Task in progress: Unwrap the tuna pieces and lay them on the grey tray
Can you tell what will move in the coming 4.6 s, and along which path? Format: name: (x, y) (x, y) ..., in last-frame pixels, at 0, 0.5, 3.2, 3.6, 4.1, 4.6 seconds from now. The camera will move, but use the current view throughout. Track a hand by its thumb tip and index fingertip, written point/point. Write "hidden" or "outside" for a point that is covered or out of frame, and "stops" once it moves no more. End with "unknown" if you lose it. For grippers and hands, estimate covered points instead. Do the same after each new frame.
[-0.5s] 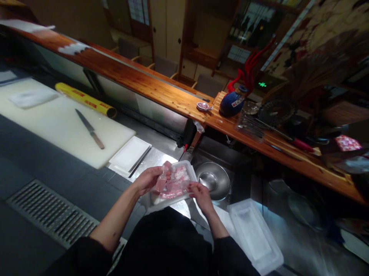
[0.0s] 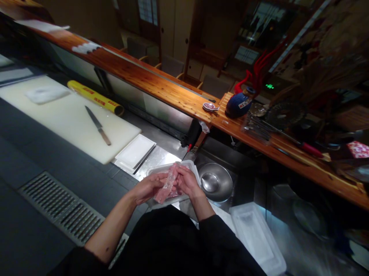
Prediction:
long strip of plastic-wrapped tuna slices: (167, 184) (170, 183) (134, 222) (134, 221) stops
small plastic-wrapped tuna portion: hidden hidden hidden (185, 177) (197, 171) (201, 171)
left hand: (168, 186)/(176, 177) (166, 197)/(165, 197) (138, 218)/(142, 209) (138, 218)/(141, 209) (132, 216)/(141, 205) (137, 216)/(140, 206)
right hand: (175, 167)/(175, 167) (182, 167)/(182, 163) unknown

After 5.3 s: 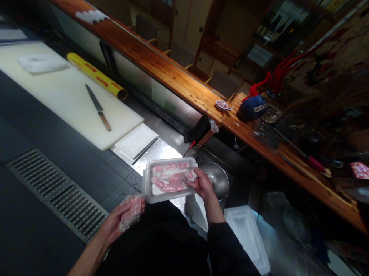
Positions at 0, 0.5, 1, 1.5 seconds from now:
long strip of plastic-wrapped tuna slices: (131, 212) (131, 212) (128, 212) (142, 213)
small plastic-wrapped tuna portion: (189, 178) (181, 174) hidden hidden
left hand: (135, 205)/(139, 198) (133, 206)/(138, 199) (130, 208)/(134, 198) (145, 208)/(150, 200)
right hand: (194, 168)/(192, 170) (182, 167)/(184, 166) unknown

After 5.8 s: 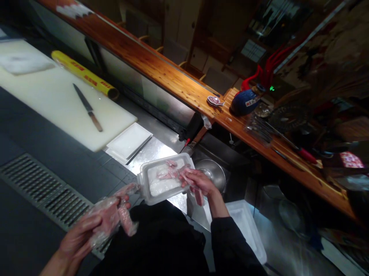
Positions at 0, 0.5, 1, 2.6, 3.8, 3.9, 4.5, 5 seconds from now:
long strip of plastic-wrapped tuna slices: (107, 219) (133, 202) (142, 198) (153, 203) (130, 203) (125, 203) (118, 205) (129, 199)
left hand: (105, 213)/(117, 194) (134, 193)/(141, 183) (145, 185)/(153, 179) (148, 197)/(150, 190) (131, 197)/(136, 198) (126, 197)/(131, 198) (120, 197)/(124, 197) (137, 196)/(137, 191)
right hand: (185, 173)/(181, 177) (161, 184)/(160, 181) (184, 180)/(181, 184) (161, 193)/(160, 196) (178, 184)/(176, 182) (181, 179)/(179, 175) (170, 182)/(169, 179) (192, 168)/(187, 167)

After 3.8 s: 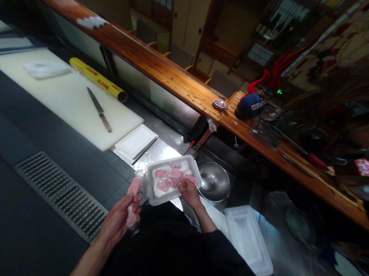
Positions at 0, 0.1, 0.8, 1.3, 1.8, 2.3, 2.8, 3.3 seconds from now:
long strip of plastic-wrapped tuna slices: (134, 202) (129, 202) (123, 203) (133, 198) (176, 181) (184, 178) (182, 175) (184, 172)
left hand: (135, 196)/(139, 197) (131, 195)/(135, 197) (125, 195)/(128, 196) (141, 195)/(141, 190) (168, 181)/(172, 179) (165, 179)/(167, 176) (164, 175)/(166, 176) (167, 176)/(163, 174)
right hand: (180, 185)/(179, 183) (183, 181)/(182, 176) (172, 183)/(171, 180) (195, 170)/(190, 169) (211, 168)/(209, 166) (221, 170)/(219, 169) (225, 171)/(224, 168) (229, 175)/(226, 167)

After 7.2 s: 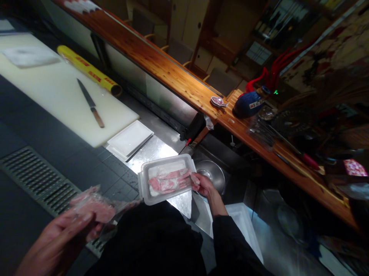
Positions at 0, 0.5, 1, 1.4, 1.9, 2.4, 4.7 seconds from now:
long strip of plastic-wrapped tuna slices: (95, 209) (94, 208) (94, 207) (93, 206) (96, 206) hidden outside
plastic-wrapped tuna pieces: (180, 182) (180, 182) (176, 181) (179, 179) (188, 175) (168, 181) outside

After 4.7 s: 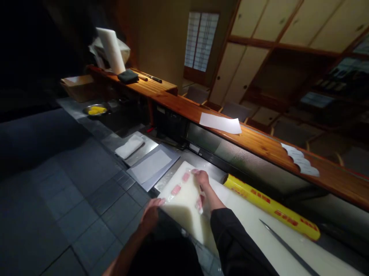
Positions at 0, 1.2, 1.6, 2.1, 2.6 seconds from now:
long strip of plastic-wrapped tuna slices: (176, 189) (180, 175) (175, 160) (190, 142) (188, 145)
plastic-wrapped tuna pieces: (200, 199) (197, 182) stops
left hand: (157, 206)/(163, 200) (152, 189)/(153, 191) (191, 154)/(193, 156) (194, 138)/(192, 143) (194, 135)/(195, 140)
right hand: (194, 171)/(195, 175) (202, 162)/(202, 165) (192, 150)/(193, 154) (198, 135)/(197, 138) (201, 132)/(201, 138)

